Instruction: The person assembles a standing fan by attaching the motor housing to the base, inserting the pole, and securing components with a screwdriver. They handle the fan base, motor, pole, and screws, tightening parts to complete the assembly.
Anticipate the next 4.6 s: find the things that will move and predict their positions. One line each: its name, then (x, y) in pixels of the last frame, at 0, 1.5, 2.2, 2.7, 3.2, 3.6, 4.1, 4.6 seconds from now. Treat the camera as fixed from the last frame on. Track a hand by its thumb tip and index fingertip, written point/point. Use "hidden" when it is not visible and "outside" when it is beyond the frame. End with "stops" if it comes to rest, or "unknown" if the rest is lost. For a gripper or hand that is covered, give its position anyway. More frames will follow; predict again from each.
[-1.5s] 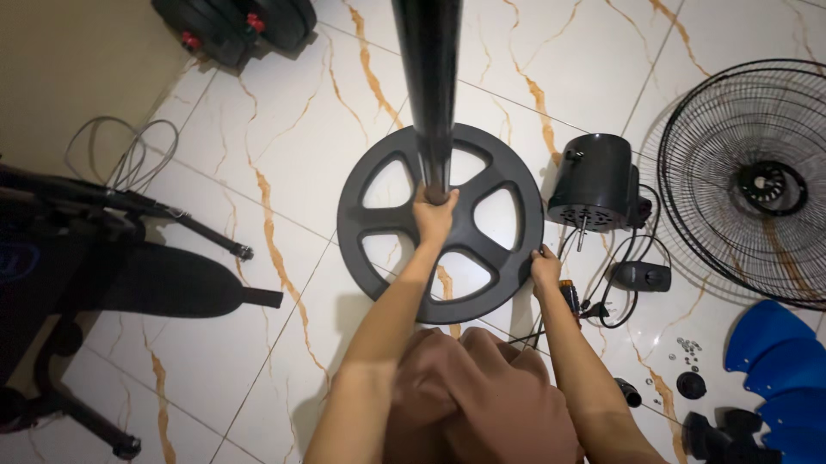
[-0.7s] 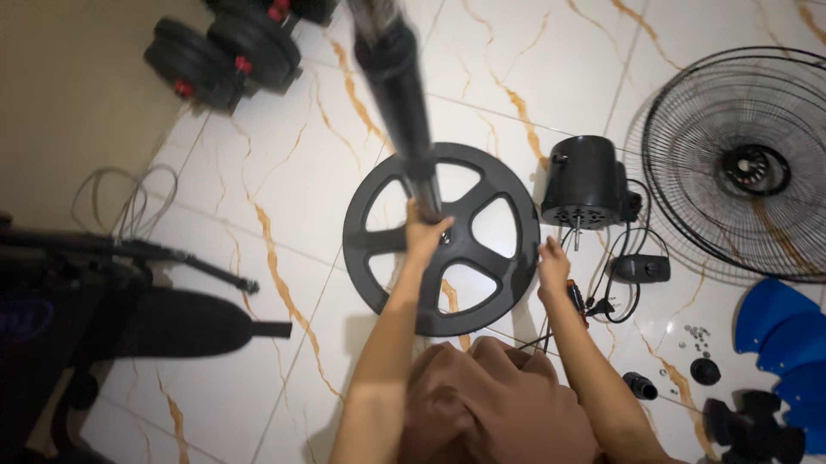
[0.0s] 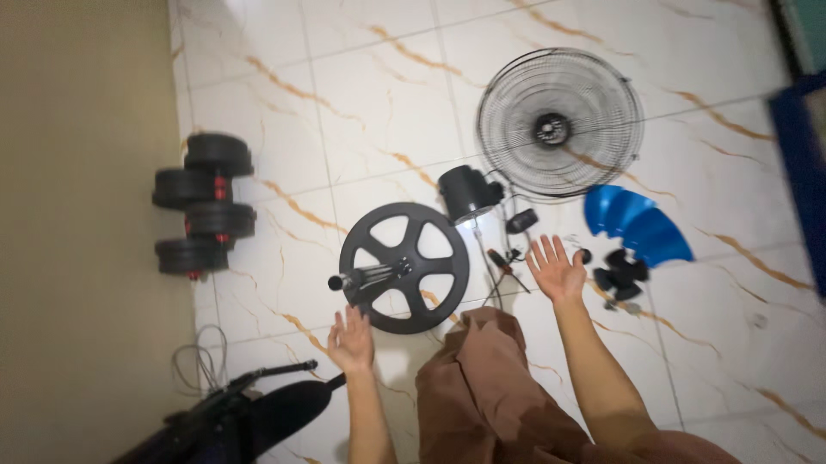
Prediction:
left hand: (332, 326)/(335, 308) (472, 449)/(489, 408) (565, 447)/(589, 416) outside/(534, 436) outside/(403, 454) outside outside (360, 413)/(377, 385)
right hand: (584, 250)/(553, 234) outside outside outside outside outside/(645, 447) outside/(637, 457) (636, 419)/(604, 389)

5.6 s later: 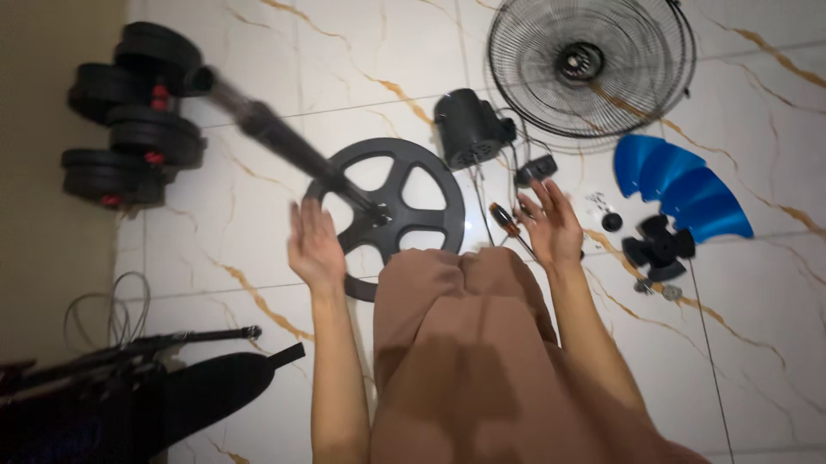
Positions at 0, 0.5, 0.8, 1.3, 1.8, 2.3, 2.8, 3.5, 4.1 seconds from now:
black fan base with stand pole: (382, 215) (374, 221) (369, 220) (360, 227) (358, 222) (332, 268) (338, 252) (370, 243) (378, 227)
chrome extension tube: (222, 94) (239, 64) (224, 55) (218, 69) (158, 34) (245, 37) outside outside outside
left hand: (291, 231)/(294, 202) (237, 88)/(228, 69) (213, 64)/(205, 54) (180, 80)/(203, 57) outside (140, 93)/(155, 29) (258, 96)/(287, 71) (263, 83)/(271, 78) (304, 110)/(235, 53)
right hand: (568, 197)/(547, 181) (307, 173)/(303, 126) (288, 165)/(294, 128) (281, 176)/(288, 136) (286, 179)/(298, 143) (223, 104)/(218, 84) outside (150, 18)/(134, 1) (177, 79)/(173, 53)

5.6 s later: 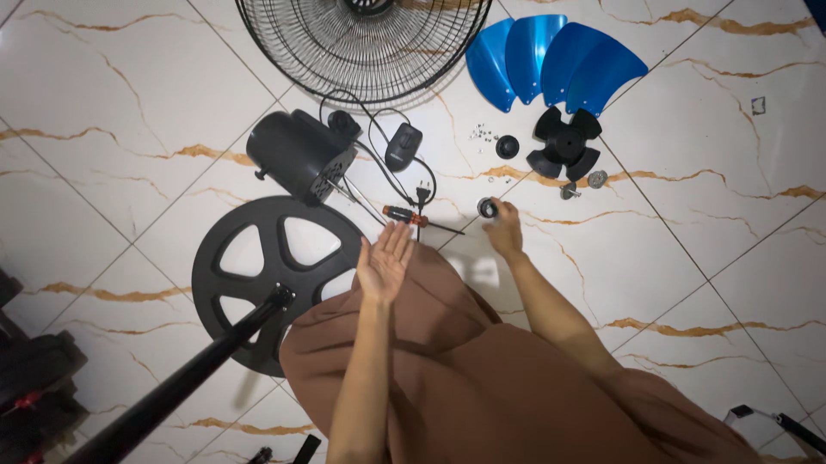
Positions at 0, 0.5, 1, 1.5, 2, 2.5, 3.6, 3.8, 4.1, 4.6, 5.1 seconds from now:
black locking collar: (488, 208) (484, 194) (423, 186) outside hidden outside outside outside outside outside (152, 452)
left hand: (362, 237)/(393, 222) (332, 242)/(362, 222) (220, 357)/(238, 318) outside outside outside outside outside outside outside outside
right hand: (484, 226)/(494, 198) (494, 190)/(485, 189) (434, 181)/(410, 195) outside unknown

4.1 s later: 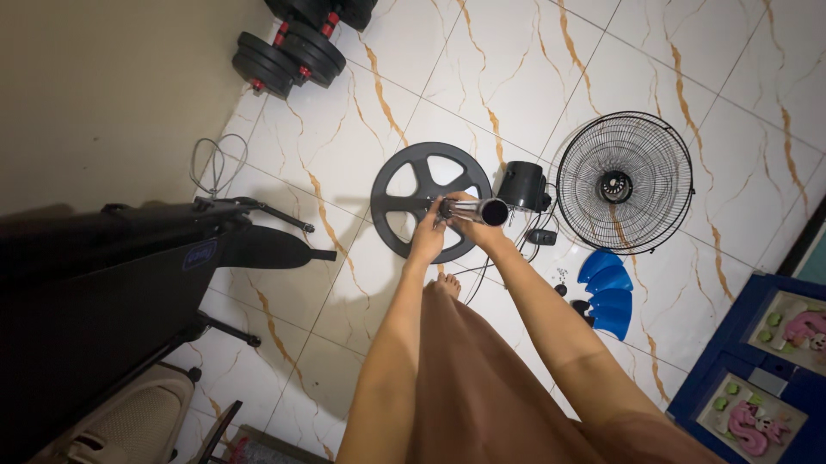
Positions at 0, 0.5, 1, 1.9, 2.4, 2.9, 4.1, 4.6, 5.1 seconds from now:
chrome extension tube: (475, 210) (475, 210) (491, 182) (485, 167) (477, 164) (482, 174) (472, 164) (478, 174) (476, 172)
black locking collar: (447, 209) (448, 207) (461, 195) (469, 198) (467, 196) hidden hidden hidden hidden
left hand: (444, 222)/(439, 196) (442, 222)/(441, 198) (471, 198)/(470, 175) (455, 190)/(463, 159) (435, 173)/(465, 169) (466, 191)/(474, 176) (459, 183)/(465, 182) (459, 188)/(467, 182) (457, 192)/(464, 186)
right hand: (446, 221)/(449, 198) (446, 222)/(448, 196) (466, 216)/(473, 196) (462, 206)/(473, 179) (467, 204)/(472, 178) (466, 206)/(467, 188) (453, 200)/(462, 183) stops

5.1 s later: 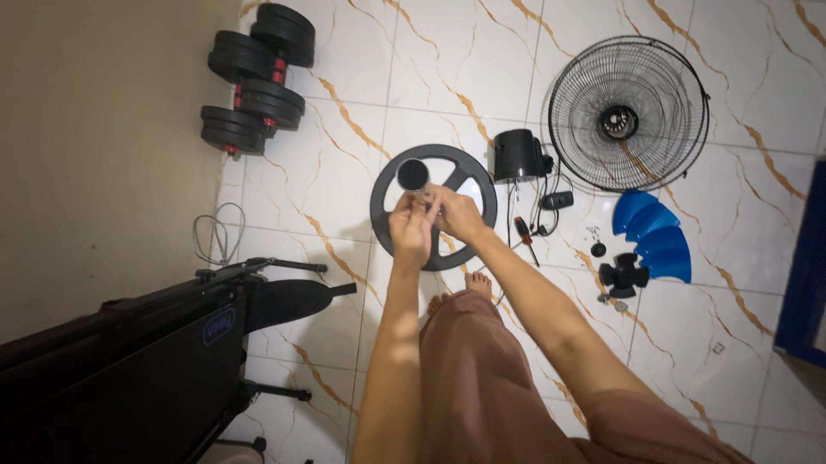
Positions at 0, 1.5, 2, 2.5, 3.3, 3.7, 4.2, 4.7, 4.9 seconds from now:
chrome extension tube: (417, 184) (397, 223) stops
black fan motor housing: (518, 156) (518, 156) (518, 156) (518, 156) (529, 178) (519, 176) (503, 181) (497, 179) (492, 180)
orange and black screwdriver: (525, 236) (525, 236) (525, 236) (525, 236) (525, 236) (525, 236) (525, 236) (556, 256) (552, 260)
left hand: (421, 202)/(427, 195) (417, 253)/(430, 234) (497, 233)/(518, 232) (503, 185)/(510, 186) (530, 179)/(523, 175) (511, 176)/(515, 176) (495, 187)/(520, 180) (499, 194)/(525, 193) (511, 195)/(525, 195)
right hand: (427, 213)/(428, 192) (489, 227)/(486, 207) (618, 260)/(606, 247) (590, 212)/(588, 206) (577, 191)/(578, 188) (574, 189)/(575, 182) (573, 203)/(575, 193) (567, 259)/(576, 256) (554, 269)/(567, 259)

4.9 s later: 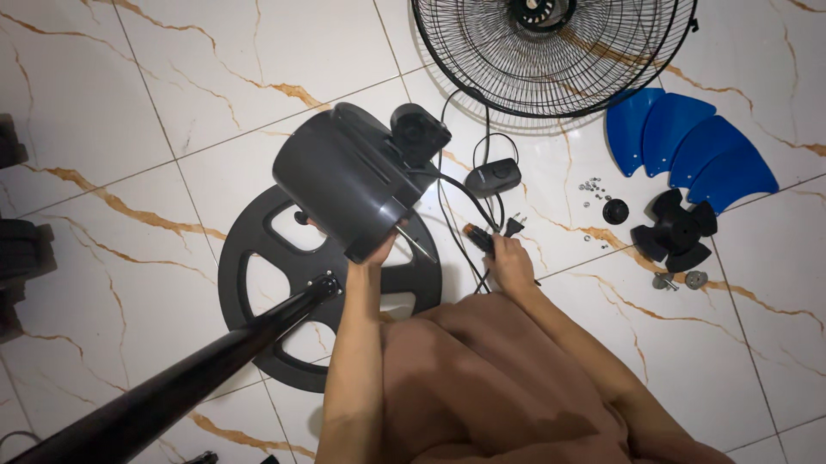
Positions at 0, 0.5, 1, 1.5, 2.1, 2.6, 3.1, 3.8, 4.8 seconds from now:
black fan motor housing: (351, 180) (333, 174) (336, 171) (366, 177) (339, 255) outside outside hidden hidden
orange and black screwdriver: (483, 241) (599, 263) (624, 228) (600, 242) (619, 205) hidden hidden hidden hidden
left hand: (350, 205)/(371, 192) (367, 204)/(386, 199) (367, 214)/(385, 202) (375, 197)/(399, 180) (271, 340)/(332, 253) unknown
right hand: (487, 259)/(495, 236) (585, 263)/(595, 268) (609, 229)/(629, 231) (589, 236)/(594, 233) (577, 255)/(543, 190) unknown

